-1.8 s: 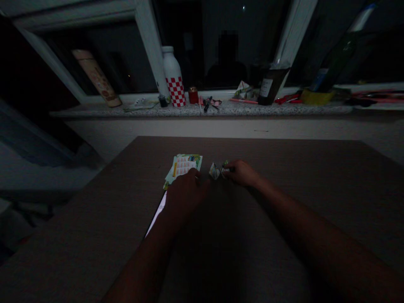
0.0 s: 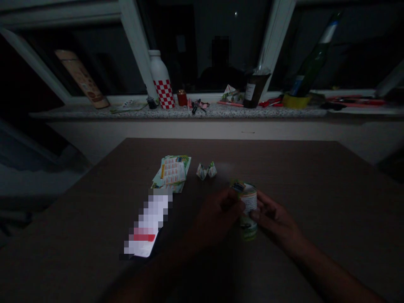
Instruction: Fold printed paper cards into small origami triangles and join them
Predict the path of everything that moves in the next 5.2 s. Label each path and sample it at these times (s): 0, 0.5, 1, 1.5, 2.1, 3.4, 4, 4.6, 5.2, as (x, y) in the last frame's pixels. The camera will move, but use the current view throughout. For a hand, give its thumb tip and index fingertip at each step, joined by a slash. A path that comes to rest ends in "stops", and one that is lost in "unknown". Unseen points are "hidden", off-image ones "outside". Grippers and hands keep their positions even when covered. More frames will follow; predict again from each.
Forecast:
green printed paper card: (247, 209) (251, 218) (248, 219) (247, 219) (243, 214) (243, 205) (248, 210) (245, 214) (243, 217)
left hand: (245, 205)/(244, 210) (241, 211)/(238, 214) (239, 211)/(231, 205) (238, 212)/(226, 206) (228, 204)/(223, 202) (220, 198)/(220, 187) (237, 220)/(244, 209) (243, 224)/(247, 220) (231, 215)/(236, 206)
right hand: (250, 213)/(242, 189) (249, 214)/(244, 203) (245, 217)/(242, 200) (244, 217)/(242, 201) (257, 204)/(252, 192) (259, 202)/(258, 201) (266, 201)/(259, 201) (250, 215)/(245, 203) (243, 221)/(236, 210)

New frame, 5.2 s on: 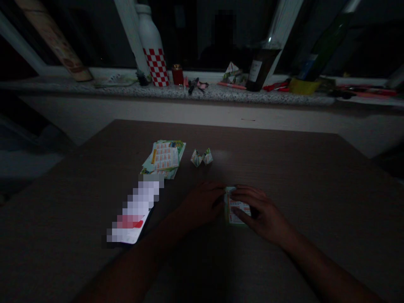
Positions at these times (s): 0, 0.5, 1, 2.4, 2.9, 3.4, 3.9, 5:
left hand: (224, 203)/(230, 195) (221, 197)/(225, 191) (222, 196)/(224, 188) stops
right hand: (236, 210)/(230, 199) (235, 210)/(228, 200) (234, 211)/(226, 205) (234, 210)/(228, 207) (234, 210)/(227, 207) (234, 210)/(227, 207) (234, 211)/(227, 207) (248, 206)/(245, 206)

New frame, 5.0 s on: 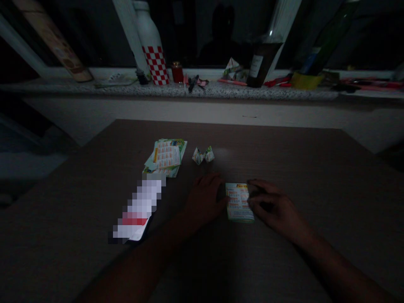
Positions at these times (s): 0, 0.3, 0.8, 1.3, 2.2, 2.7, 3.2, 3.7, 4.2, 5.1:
left hand: (227, 198)/(224, 186) (227, 199)/(227, 190) (224, 198)/(229, 197) (227, 202)/(234, 202) (230, 207)/(243, 205) (230, 208)/(242, 206) (230, 208)/(242, 205) (231, 207)/(243, 204) (231, 207)/(242, 205) (241, 223)/(243, 205)
right hand: (251, 203)/(247, 203) (254, 203)/(251, 205) (252, 199)/(249, 200) (248, 198)/(247, 200) (248, 197)/(247, 200) (247, 188)/(246, 193) (246, 183)/(245, 186) (246, 196)/(244, 190) (248, 207)/(243, 191) (250, 209)/(245, 184)

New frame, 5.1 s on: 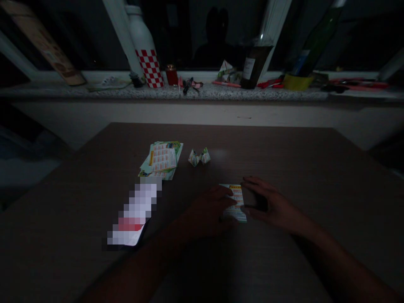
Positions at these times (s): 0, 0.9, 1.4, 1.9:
left hand: (237, 224)/(239, 205) (234, 218)/(239, 207) (231, 207)/(234, 202) (235, 213)/(238, 211)
right hand: (246, 209)/(241, 185) (244, 199)/(238, 194) (247, 201)/(244, 200) (244, 212)/(243, 213)

